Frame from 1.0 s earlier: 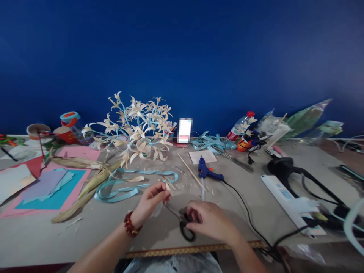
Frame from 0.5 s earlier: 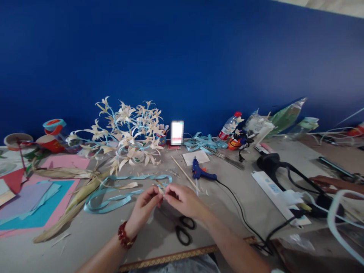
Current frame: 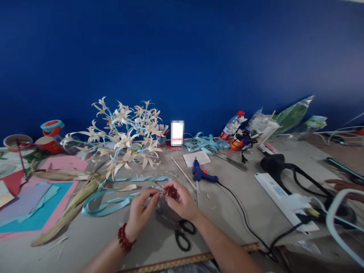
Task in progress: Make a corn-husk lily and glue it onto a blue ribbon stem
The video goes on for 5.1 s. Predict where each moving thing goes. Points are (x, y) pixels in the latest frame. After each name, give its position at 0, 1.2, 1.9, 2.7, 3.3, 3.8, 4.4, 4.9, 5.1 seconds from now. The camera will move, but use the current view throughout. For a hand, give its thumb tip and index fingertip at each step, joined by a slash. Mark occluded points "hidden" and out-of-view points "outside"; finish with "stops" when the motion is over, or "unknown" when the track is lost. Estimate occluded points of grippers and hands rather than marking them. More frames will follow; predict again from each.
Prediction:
right hand: (165, 196)/(164, 193) (166, 195)/(165, 196) (168, 195)/(166, 197) (165, 197)/(164, 198) (165, 197)/(163, 198) (172, 190)/(170, 190) (187, 177)/(192, 165) (164, 198)/(161, 195) (166, 196)/(164, 196)

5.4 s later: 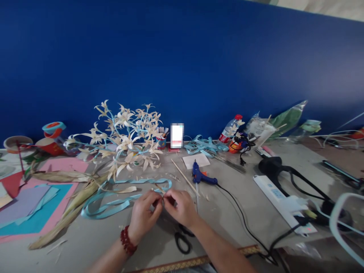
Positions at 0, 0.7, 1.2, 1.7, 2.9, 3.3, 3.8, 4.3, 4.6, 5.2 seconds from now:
left hand: (159, 200)/(162, 203) (159, 198)/(162, 199) (155, 198)/(156, 203) (155, 198)/(156, 203) (157, 198)/(159, 203) (158, 199)/(159, 204) (158, 198)/(161, 201) (156, 196)/(159, 195) (157, 197)/(159, 201) (155, 196)/(158, 198)
right hand: (167, 199)/(165, 199) (166, 196)/(165, 197) (172, 193)/(170, 193) (170, 192)/(168, 191) (172, 192)/(170, 193) (166, 196)/(165, 197) (165, 198)/(163, 198) (168, 195)/(166, 196) (169, 193)/(168, 194) (171, 191)/(169, 192)

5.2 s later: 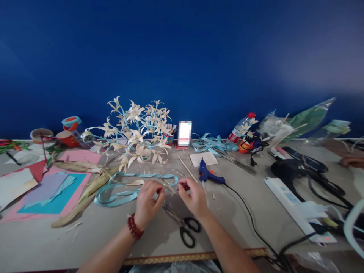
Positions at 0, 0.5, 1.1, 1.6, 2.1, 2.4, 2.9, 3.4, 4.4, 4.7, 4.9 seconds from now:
small corn-husk petal: (171, 189) (169, 193) (173, 199) (174, 198) (171, 204) (170, 201) (170, 203) (172, 201) stops
left hand: (162, 189)/(165, 192) (165, 193)/(169, 193) (166, 196)/(166, 201) (166, 195)/(166, 198) (171, 203)/(167, 205) (166, 200)/(164, 203) (169, 202)/(166, 203) (168, 201)/(167, 203) (167, 195)/(168, 198) (170, 197)/(167, 200) (168, 197)/(166, 201)
right hand: (178, 186)/(176, 187) (172, 193)/(173, 198) (174, 197)/(177, 201) (175, 196)/(178, 200) (173, 203)/(175, 206) (179, 195)/(179, 199) (170, 202)/(173, 203) (177, 196)/(178, 199) (173, 197)/(175, 198) (170, 200)/(173, 200) (176, 195)/(178, 196)

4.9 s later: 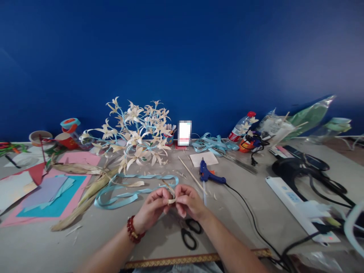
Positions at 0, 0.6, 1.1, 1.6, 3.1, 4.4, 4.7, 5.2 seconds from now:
small corn-husk petal: (172, 201) (169, 199) (178, 188) (166, 160) hidden hidden hidden hidden
narrow corn-husk strip: (167, 184) (167, 184) (167, 184) (167, 184) (168, 184) (179, 206) (180, 204) (178, 209)
left hand: (169, 198)/(167, 203) (166, 196)/(164, 201) (163, 193)/(162, 200) (169, 201)/(168, 206) (170, 187)/(173, 190) (178, 207)/(176, 212) (177, 208)/(177, 210) (175, 208)/(171, 212)
right hand: (176, 196)/(179, 197) (178, 192)/(179, 194) (180, 186)/(181, 191) (165, 160)/(165, 162) (190, 206)/(189, 211) (181, 202)/(183, 207) (180, 204)/(179, 209) (185, 206)/(187, 204)

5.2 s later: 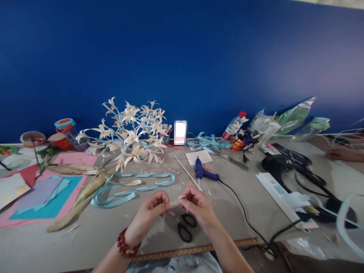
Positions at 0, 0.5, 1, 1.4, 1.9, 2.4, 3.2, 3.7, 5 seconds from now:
narrow corn-husk strip: (175, 203) (168, 197) (165, 200) (163, 197) (160, 191) (163, 193) stops
left hand: (171, 202)/(168, 207) (171, 200)/(172, 204) (167, 198)/(166, 205) (165, 198)/(165, 204) (161, 193)/(161, 199) (167, 196)/(167, 203) (167, 196)/(166, 203) (168, 196)/(167, 203) (171, 203)/(170, 207)
right hand: (181, 200)/(183, 199) (175, 199)/(178, 205) (184, 211)/(185, 216) (192, 228)/(189, 223) (182, 237)/(187, 231) (183, 231)/(183, 227) (180, 233)/(186, 229) (182, 232)/(188, 230) (181, 236)/(190, 229)

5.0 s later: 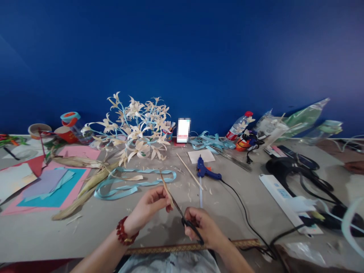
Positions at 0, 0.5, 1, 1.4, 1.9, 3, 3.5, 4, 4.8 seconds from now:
black-handled scissors: (183, 218) (183, 218) (183, 216) (180, 218) (182, 219) (188, 227) (190, 225) (188, 225) (185, 221)
narrow corn-husk strip: (166, 190) (167, 196) (169, 191) (172, 189) (172, 189) (171, 194) (174, 192) (174, 193) (178, 194)
left hand: (173, 199)/(171, 203) (170, 199)/(168, 206) (168, 192)/(167, 197) (168, 195)/(165, 201) (168, 195)/(164, 199) (165, 195)/(162, 201) (164, 196)/(163, 201) (167, 196)/(164, 203) (170, 201)/(166, 202)
right hand: (181, 232)/(190, 226) (182, 230)/(191, 226) (178, 226)/(190, 225) (178, 232)/(186, 227) (179, 234)/(189, 228) (190, 245)/(195, 235) (195, 243)/(200, 234) (192, 240)/(197, 233) (184, 234)/(192, 229)

